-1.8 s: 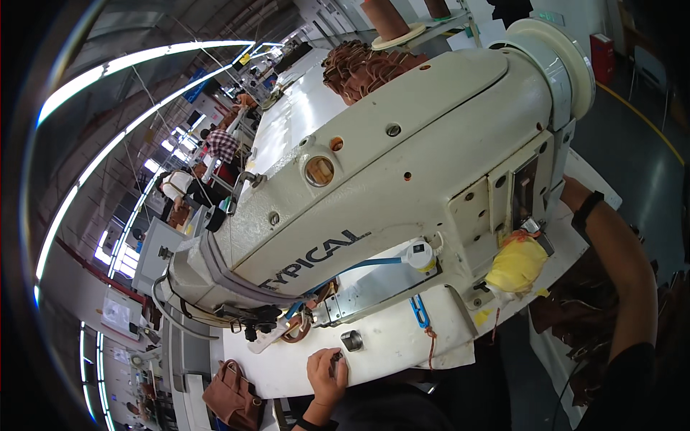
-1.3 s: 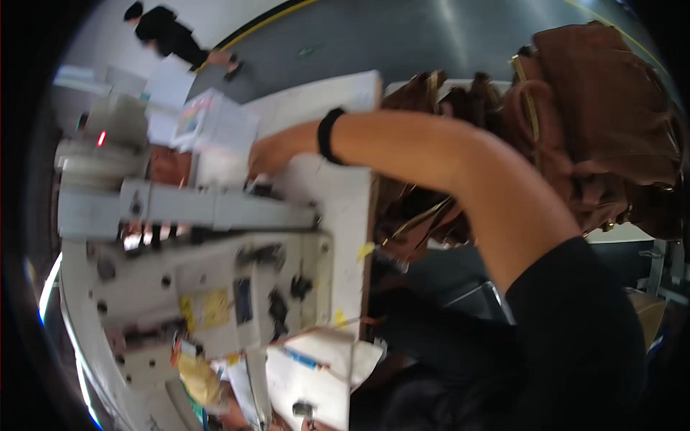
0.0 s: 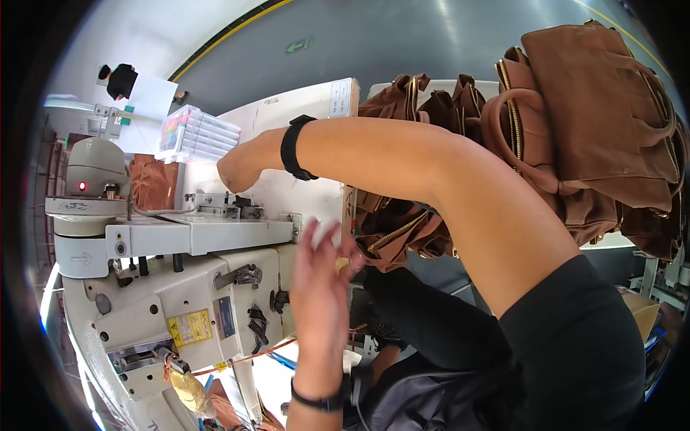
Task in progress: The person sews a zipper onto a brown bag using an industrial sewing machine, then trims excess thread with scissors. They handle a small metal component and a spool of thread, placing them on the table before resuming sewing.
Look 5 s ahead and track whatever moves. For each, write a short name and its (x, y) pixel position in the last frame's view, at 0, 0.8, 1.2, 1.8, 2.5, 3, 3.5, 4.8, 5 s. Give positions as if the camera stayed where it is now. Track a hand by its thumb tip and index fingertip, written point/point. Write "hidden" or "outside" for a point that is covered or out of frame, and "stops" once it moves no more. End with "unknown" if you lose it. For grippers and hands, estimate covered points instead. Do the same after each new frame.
left hand: (327, 247)/(312, 226) (262, 178)/(280, 172) (281, 179)/(285, 169) (290, 172)/(296, 169) (286, 174)/(295, 162) (290, 173)/(297, 162) (298, 163)/(299, 149) (283, 161)/(290, 152) (270, 158)/(277, 147)
right hand: (233, 191)/(239, 188) (241, 199)/(270, 186) (216, 211)/(225, 196) (233, 195)/(235, 185) (224, 195)/(228, 190) (252, 204)/(263, 191) (288, 151)/(300, 133) (334, 378)/(319, 376) (380, 319)/(367, 310)

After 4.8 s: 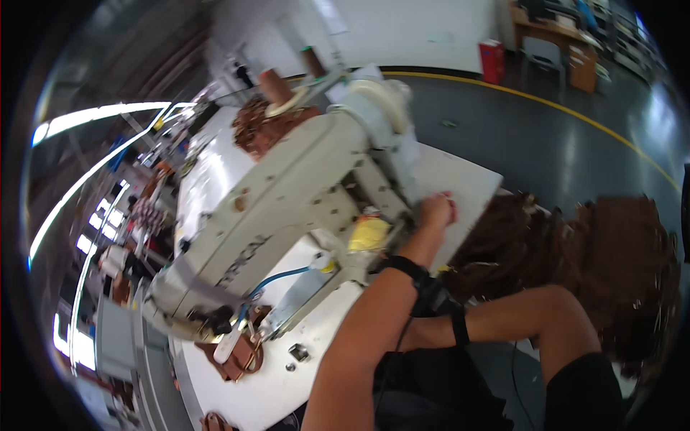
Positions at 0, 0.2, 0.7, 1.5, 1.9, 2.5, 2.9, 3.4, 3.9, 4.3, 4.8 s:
blue thread snips: hidden hidden (436, 187) hidden hidden (349, 307) (350, 289) (344, 305) stops
small metal bobbin case: (291, 367) (291, 367) (291, 367) (291, 367) (291, 367) (291, 367) (291, 367) (291, 367) (291, 367) (291, 367) (307, 388)
small thread bobbin: hidden hidden hidden hidden hidden (345, 419) (334, 417) (319, 413) (329, 388) (343, 368) (329, 399)
left hand: (443, 196)/(449, 194) (439, 188)/(446, 185) (431, 192)/(440, 188) (443, 191)/(454, 188) (444, 312)/(467, 313) (338, 417)/(352, 411) (328, 419)/(341, 415) (312, 415)/(317, 402) (312, 402)/(322, 395) (304, 376)/(287, 360) (318, 391)/(309, 380)
right hand: (372, 346)/(360, 339) (442, 317)/(437, 307) (444, 195)/(443, 193) (423, 196)/(418, 191) (472, 221)/(470, 214) (372, 310)/(362, 300) (358, 298)/(363, 285) (325, 419)/(322, 417) (333, 391)/(324, 383) (340, 372)/(330, 359) (332, 402)/(327, 395)

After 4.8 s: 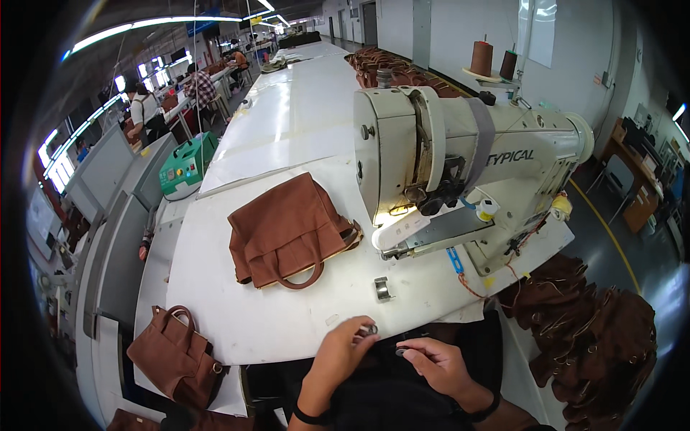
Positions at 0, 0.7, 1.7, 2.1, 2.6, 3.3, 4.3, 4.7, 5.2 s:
small metal bobbin case: (369, 330) (398, 353) (388, 359) (397, 370) (393, 363) (356, 269) hidden hidden hidden
small thread bobbin: (402, 351) (403, 353) (386, 360) (394, 370) (391, 365) (356, 268) hidden hidden hidden
left hand: (376, 338)/(371, 322) (405, 360)/(405, 337) (384, 363)/(389, 339) (396, 373)/(389, 337) (392, 368)/(398, 350) (352, 272)/(352, 258) (410, 269)/(375, 246) (400, 269)/(380, 246) (370, 260)/(364, 244)
right hand: (407, 356)/(400, 346) (405, 352)/(410, 351) (413, 355)/(415, 350) (405, 345)/(406, 345) (423, 335)/(420, 338) (432, 347)/(429, 339) (426, 368)/(417, 353) (424, 372)/(417, 357) (480, 330)/(472, 322)

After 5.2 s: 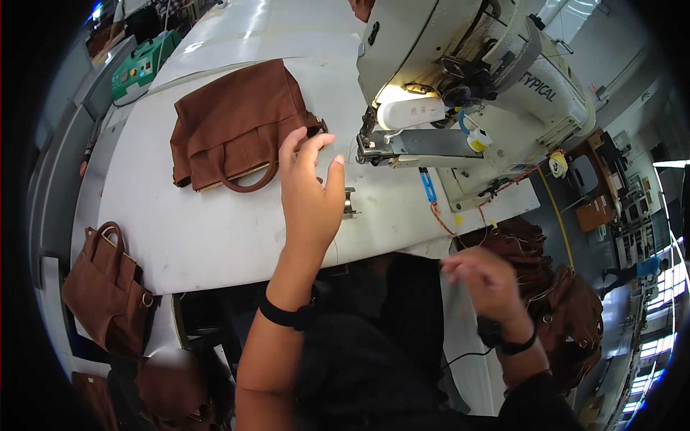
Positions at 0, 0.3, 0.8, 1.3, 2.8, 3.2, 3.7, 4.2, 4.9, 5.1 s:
curved metal cover cap: (349, 201) (349, 201) (349, 201) (349, 201) (349, 201) (349, 201) (349, 201) (337, 197) (351, 152) (348, 153)
thin brown thread: hidden (345, 146) (345, 175) (328, 172) (330, 176) (334, 200) (366, 181) (381, 203) (387, 204) (388, 204)
left hand: (340, 164)/(335, 144) (342, 147)/(342, 143) (345, 172)/(343, 168) (339, 158)/(336, 159) (335, 185)/(331, 193) (339, 173)/(349, 179) (336, 244)/(336, 224) (342, 213)/(334, 178) (360, 173)/(346, 138) (357, 170)/(346, 138)
right hand: (461, 269)/(450, 259) (617, 97)/(608, 90) (584, 95)/(579, 100) (582, 86)/(581, 90) (393, 214)/(388, 187) (344, 259)/(340, 247) (374, 187)/(353, 183) (386, 218)/(366, 211) unknown

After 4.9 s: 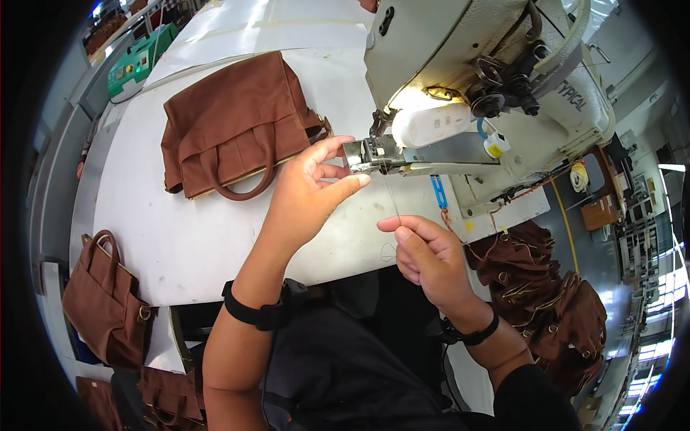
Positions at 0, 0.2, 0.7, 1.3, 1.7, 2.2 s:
thin brown thread: (396, 214) (397, 214) (397, 215) (368, 217) (299, 226) (307, 165)
left hand: (367, 181)/(351, 140) (364, 179)/(351, 140) (359, 180)/(351, 141) (361, 172)/(344, 140) (317, 148)/(318, 165) (275, 163)/(262, 114)

